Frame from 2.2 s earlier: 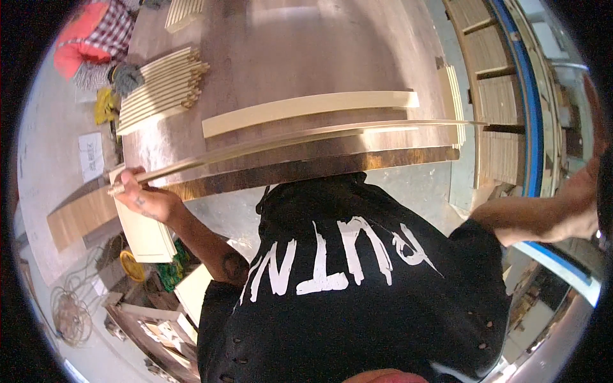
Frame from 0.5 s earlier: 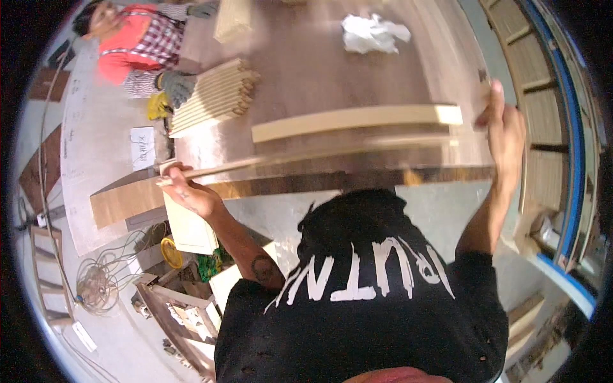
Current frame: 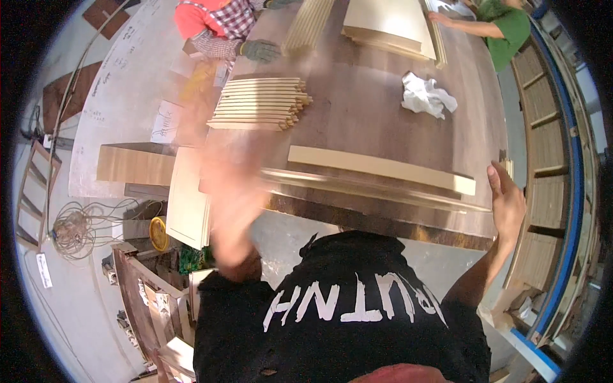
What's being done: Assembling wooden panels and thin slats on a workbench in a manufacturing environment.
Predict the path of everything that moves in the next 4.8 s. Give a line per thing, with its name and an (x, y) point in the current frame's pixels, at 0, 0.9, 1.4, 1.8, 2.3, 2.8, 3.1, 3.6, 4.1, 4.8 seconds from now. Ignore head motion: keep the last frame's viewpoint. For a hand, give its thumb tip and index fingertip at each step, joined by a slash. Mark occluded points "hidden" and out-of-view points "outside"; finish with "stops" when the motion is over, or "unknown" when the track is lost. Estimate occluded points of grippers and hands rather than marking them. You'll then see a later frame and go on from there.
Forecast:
long thin wooden panel with edge rail: (359, 189) (371, 188) (338, 194) (337, 199) (357, 211) (359, 199) (350, 198) (315, 202) (320, 178) (340, 168)
bundle of short wooden slats: (508, 169) (508, 169) (508, 169) (508, 169) (508, 169) (508, 169) (508, 169) (508, 169) (539, 206) (502, 158)
left hand: (268, 123)/(228, 74) (221, 161)/(215, 159) (207, 161)/(206, 159) (217, 175)/(245, 168) (246, 181)/(262, 182) (194, 184)/(191, 171) (179, 168)/(168, 167) (162, 166)/(161, 159) (177, 154)/(170, 146) (191, 136)/(178, 135)
right hand: (491, 167)/(497, 164) (542, 184)/(530, 174) (479, 176)/(454, 178) (467, 184)/(443, 183) (469, 190)/(443, 199) (450, 186)/(427, 196) (432, 187)/(421, 193) (503, 224)/(507, 221) (480, 228)/(495, 228) (476, 184)/(484, 175)

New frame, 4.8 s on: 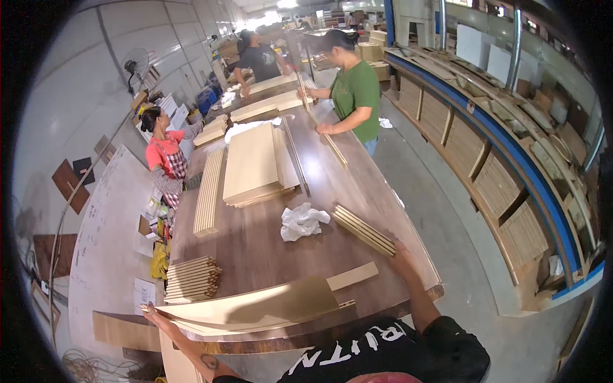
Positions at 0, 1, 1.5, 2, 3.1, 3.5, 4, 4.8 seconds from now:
long thin wooden panel with edge rail: (257, 308) (253, 318) (254, 322) (250, 321) (258, 323) (260, 321) (263, 322) (250, 328)
short wooden slat: hidden hidden hidden (382, 249) (348, 286) (341, 293) (338, 300) (336, 304)
left hand: (147, 307)/(142, 306) (145, 320)/(141, 317) (146, 323)/(142, 319) (141, 321)/(137, 321) (142, 321)/(140, 319) (142, 322)/(141, 320) (141, 326)/(141, 321) (142, 329)/(143, 326)
right hand: (389, 255)/(393, 242) (381, 259)/(385, 256) (388, 263)/(393, 255) (404, 228)/(404, 223) (364, 271)/(355, 261) (355, 287)/(349, 275) (350, 301)/(346, 288) (363, 289)/(342, 289)

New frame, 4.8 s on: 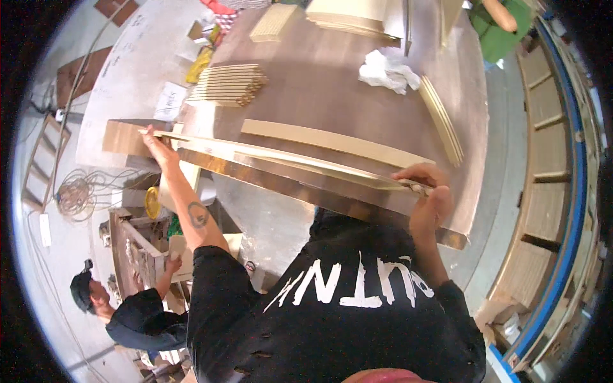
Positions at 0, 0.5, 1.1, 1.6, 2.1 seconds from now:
long thin wooden panel with edge rail: (273, 156) (292, 151) (260, 145) (291, 143) (306, 152)
short wooden slat: (399, 185) (443, 199) (447, 200) (439, 195) (431, 201)
left hand: (147, 132)/(150, 128) (155, 134)/(157, 133) (167, 123)/(174, 123) (157, 122)/(168, 119) (155, 121)/(173, 117)
right hand: (446, 191)/(414, 171) (483, 204)/(463, 187) (505, 210)/(490, 195) (493, 209)/(479, 191) (474, 209)/(455, 202)

